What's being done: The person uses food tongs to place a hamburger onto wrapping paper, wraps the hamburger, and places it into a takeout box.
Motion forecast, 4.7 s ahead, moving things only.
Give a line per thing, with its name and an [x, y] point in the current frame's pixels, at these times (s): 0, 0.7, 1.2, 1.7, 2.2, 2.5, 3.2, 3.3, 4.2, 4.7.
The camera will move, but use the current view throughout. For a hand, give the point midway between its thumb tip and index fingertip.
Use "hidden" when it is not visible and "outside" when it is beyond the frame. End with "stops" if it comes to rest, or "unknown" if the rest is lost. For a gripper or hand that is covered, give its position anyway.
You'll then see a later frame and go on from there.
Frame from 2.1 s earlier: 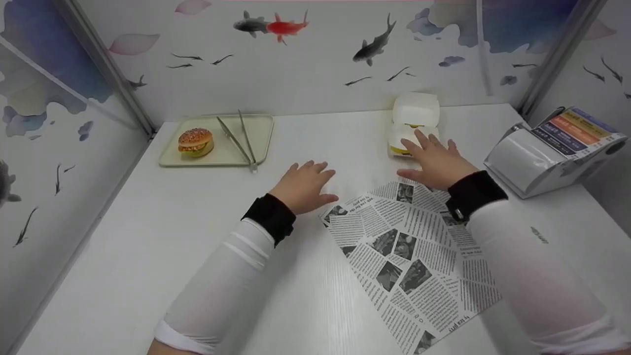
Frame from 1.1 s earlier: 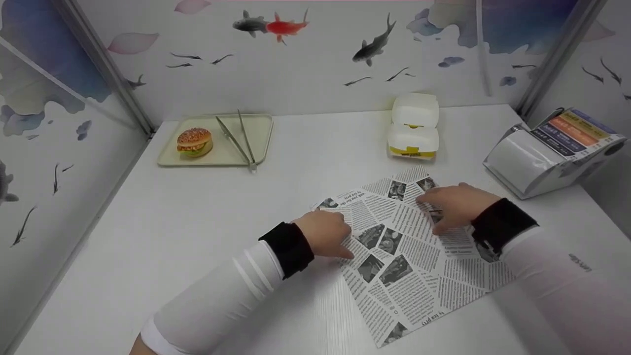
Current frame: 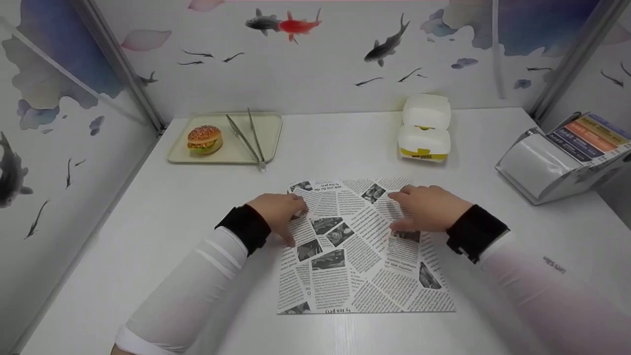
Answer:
cream rectangular tray: [227, 139] [227, 139] [227, 140] [227, 140] [241, 143] [263, 142] [315, 143] [317, 143] [318, 144] [325, 147]
metal food tongs: [250, 139] [250, 139] [250, 139] [249, 142] [265, 143] [289, 142] [343, 141] [346, 141] [347, 141] [352, 142]
sesame-bun hamburger: [204, 140] [204, 140] [204, 140] [204, 141] [219, 143] [242, 144] [295, 144] [297, 144] [299, 147] [305, 151]
left hand: [306, 229] [262, 181] unknown
right hand: [394, 213] [403, 183] [403, 177] [409, 177] [415, 177] [422, 179] [436, 178] [437, 177] [388, 162] [377, 164]

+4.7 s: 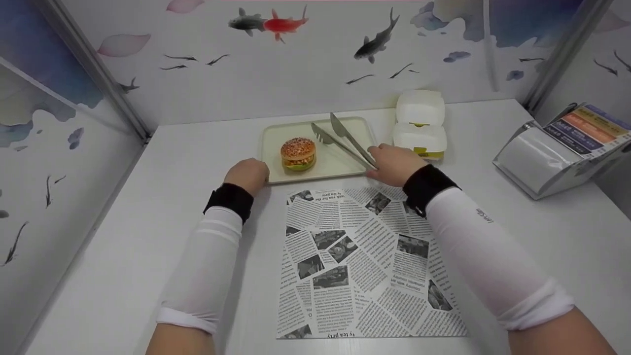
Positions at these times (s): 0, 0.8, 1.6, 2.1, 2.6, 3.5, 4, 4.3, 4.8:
cream rectangular tray: [318, 150] [332, 154] [333, 154] [335, 157] [336, 159] [334, 155] [319, 146] stops
metal food tongs: [346, 144] [360, 130] [357, 157] [354, 162] [353, 163] [374, 125] [391, 123] [403, 144] [413, 177]
sesame-bun hamburger: [298, 155] [309, 158] [310, 158] [312, 163] [312, 160] [332, 116] [345, 112] [352, 136] [359, 177]
right hand: [373, 165] [392, 153] [398, 160] [393, 160] [388, 160] [413, 136] [434, 135] [448, 149] [461, 175]

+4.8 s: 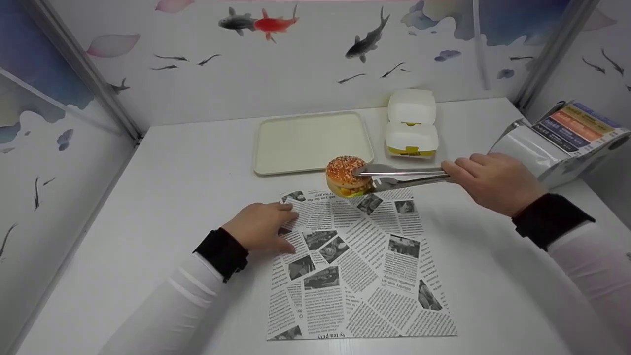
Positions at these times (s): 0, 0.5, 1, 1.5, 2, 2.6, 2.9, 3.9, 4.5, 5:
newspaper-print wrapping paper: [354, 256] [351, 243] [351, 243] [351, 243] [349, 250] [349, 254] stops
metal food tongs: [402, 177] [395, 208] [395, 217] [402, 213] [384, 130] [357, 144] [352, 136] [345, 140] stops
sesame-bun hamburger: [348, 177] [344, 214] [345, 226] [341, 235] [341, 235] [341, 235] [341, 235] [341, 235] [343, 240] [345, 244]
left hand: [301, 233] [297, 224] [297, 223] [296, 224] [295, 233] [293, 237] [294, 236] [292, 238] [305, 206] [303, 200]
right hand: [449, 174] [444, 198] [443, 205] [447, 200] [412, 158] [386, 154] [386, 146] [380, 156] [382, 183] [383, 184]

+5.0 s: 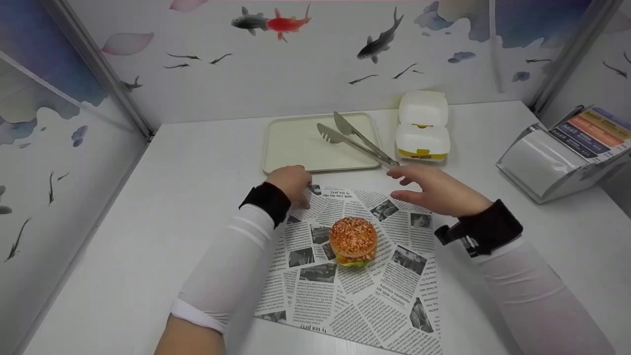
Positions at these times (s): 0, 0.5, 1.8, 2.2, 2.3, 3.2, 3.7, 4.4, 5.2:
left hand: [311, 200] [312, 193] [360, 241] [360, 247] [358, 246] [353, 242] stops
right hand: [394, 187] [400, 185] [393, 198] [391, 201] [392, 201] [401, 207] [403, 231] [390, 304] [387, 297]

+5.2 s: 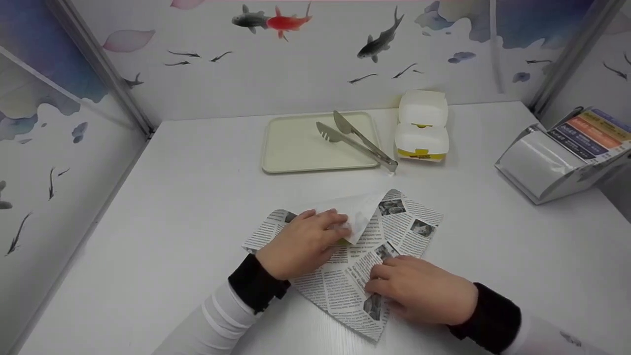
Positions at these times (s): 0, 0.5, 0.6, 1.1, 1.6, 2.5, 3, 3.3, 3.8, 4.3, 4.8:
newspaper-print wrapping paper: [352, 256] [352, 253] [352, 251] [355, 236] [352, 227] [351, 226] [354, 226] [354, 226] [355, 224] stops
left hand: [348, 240] [349, 240] [349, 240] [351, 238] [347, 214] [344, 218] [346, 229] [346, 230] [349, 236] stops
right hand: [383, 296] [393, 284] [393, 284] [392, 263] [385, 221] [376, 206] [373, 206] [370, 206] [369, 207] [362, 198] [383, 190]

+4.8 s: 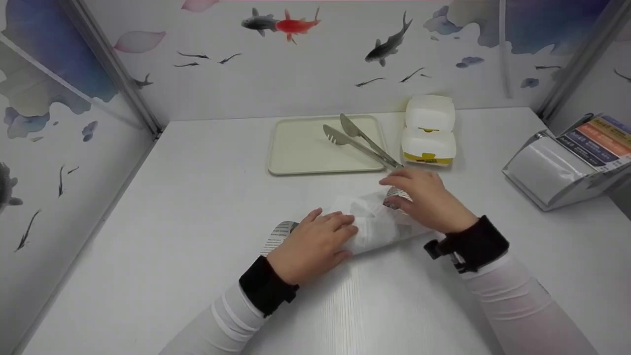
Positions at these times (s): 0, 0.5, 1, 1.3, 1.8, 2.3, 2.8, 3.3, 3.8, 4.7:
newspaper-print wrapping paper: [364, 225] [364, 220] [364, 220] [365, 219] [366, 219] [368, 217] [370, 216] stops
left hand: [356, 242] [355, 233] [355, 234] [358, 234] [362, 234] stops
right hand: [390, 193] [433, 195] [423, 209] [423, 208] [423, 209] [429, 198] [425, 191] [424, 184] [415, 183] [402, 179]

